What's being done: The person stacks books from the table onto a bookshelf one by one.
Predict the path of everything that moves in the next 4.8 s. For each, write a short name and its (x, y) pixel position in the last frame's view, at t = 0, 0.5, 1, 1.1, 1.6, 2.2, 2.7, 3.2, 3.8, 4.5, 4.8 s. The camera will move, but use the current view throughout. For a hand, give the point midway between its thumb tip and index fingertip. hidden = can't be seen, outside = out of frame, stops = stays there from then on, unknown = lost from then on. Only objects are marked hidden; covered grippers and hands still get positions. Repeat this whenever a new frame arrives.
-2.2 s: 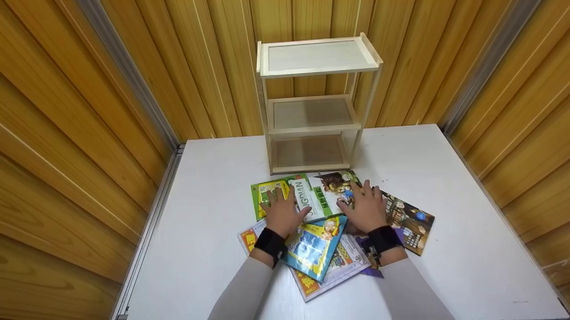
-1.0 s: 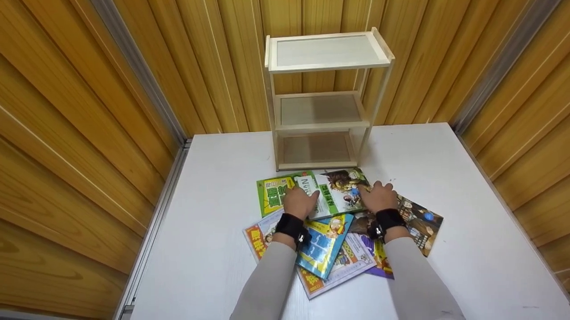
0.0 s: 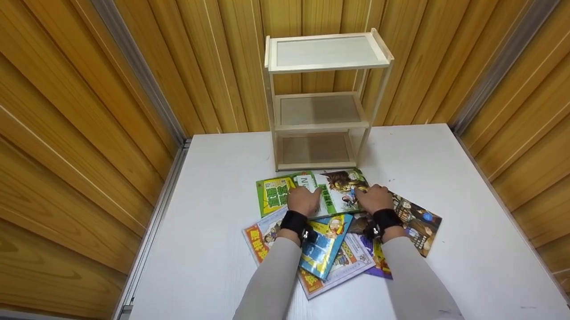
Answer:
white and green Longman book: (332, 193) (332, 192) (334, 190) (334, 189) (332, 189) (331, 191) (328, 190) (325, 179) (322, 169) stops
left hand: (319, 196) (314, 192) (309, 185) (309, 184) (305, 184) (303, 185) (303, 184) (301, 172) (300, 166) (297, 160) (300, 161)
right hand: (369, 193) (368, 192) (370, 190) (371, 189) (370, 189) (368, 192) (366, 191) (361, 178) (356, 170) stops

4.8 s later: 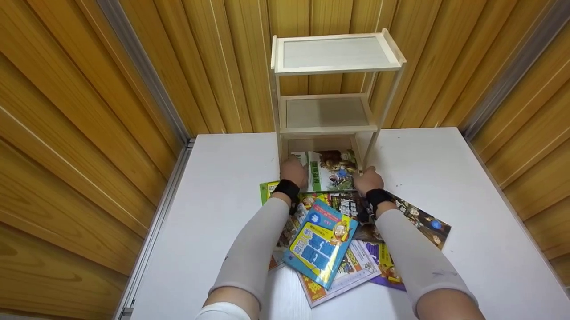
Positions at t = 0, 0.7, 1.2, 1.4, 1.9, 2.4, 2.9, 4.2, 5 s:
white and green Longman book: (325, 171) (326, 171) (327, 171) (327, 171) (326, 166) (323, 155) stops
left hand: (305, 164) (317, 184) (315, 198) (315, 198) (316, 195) (313, 178) (311, 177) (311, 206) (310, 212)
right hand: (366, 175) (354, 197) (350, 200) (348, 200) (345, 192) (346, 177) (345, 180) (349, 208) (343, 205)

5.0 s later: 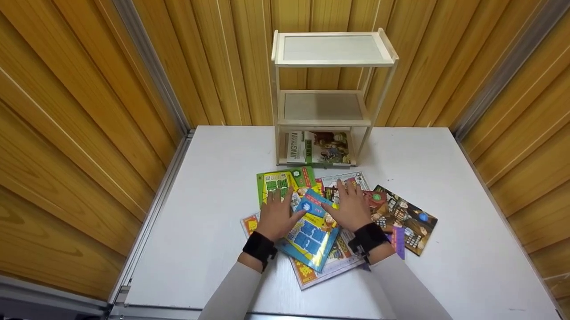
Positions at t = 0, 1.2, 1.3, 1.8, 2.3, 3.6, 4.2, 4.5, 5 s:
blue and yellow book: (310, 230) (310, 230) (309, 230) (310, 231) (310, 224) (330, 205) (331, 202) (330, 206) (329, 207)
left hand: (303, 200) (293, 228) (294, 229) (293, 229) (292, 216) (296, 198) (304, 196) stops
right hand: (335, 195) (331, 205) (330, 206) (330, 205) (336, 206) (367, 204) (367, 206) (363, 211) (363, 213)

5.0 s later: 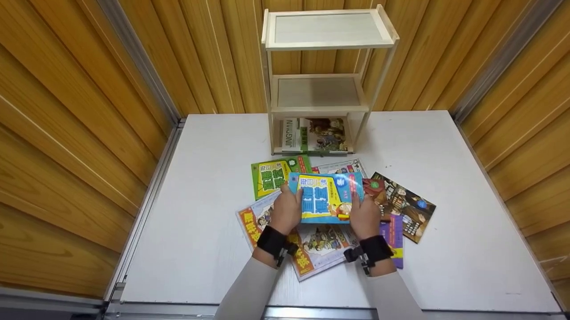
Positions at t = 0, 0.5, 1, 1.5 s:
blue and yellow book: (327, 197) (326, 195) (326, 158) (329, 117)
left hand: (301, 191) (301, 188) (302, 151) (302, 113)
right hand: (361, 202) (361, 199) (361, 163) (364, 125)

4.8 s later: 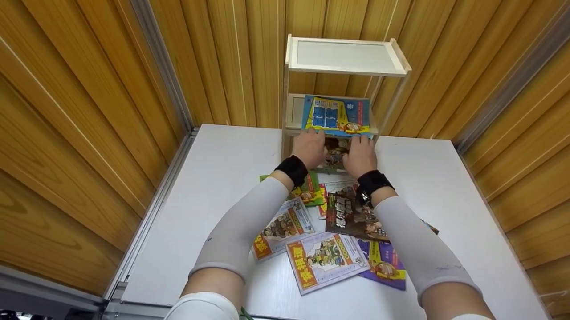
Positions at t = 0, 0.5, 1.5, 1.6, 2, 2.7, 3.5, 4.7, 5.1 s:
left hand: (328, 143) (322, 133) (322, 125) (322, 128) (319, 156) (307, 203) (309, 205) (336, 209) (338, 210)
right hand: (354, 149) (351, 142) (355, 133) (356, 138) (355, 166) (346, 204) (376, 209) (385, 231) (385, 229)

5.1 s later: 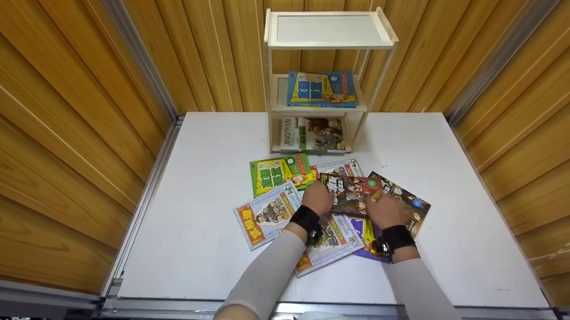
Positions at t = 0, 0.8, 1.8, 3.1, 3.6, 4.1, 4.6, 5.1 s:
dark red-brown illustrated book: (350, 195) (350, 187) (321, 193) (323, 142) (325, 101) stops
left hand: (330, 191) (322, 181) (300, 194) (299, 144) unknown
right hand: (378, 207) (384, 193) (350, 198) (355, 148) (353, 109) (359, 97) (359, 102) (359, 111)

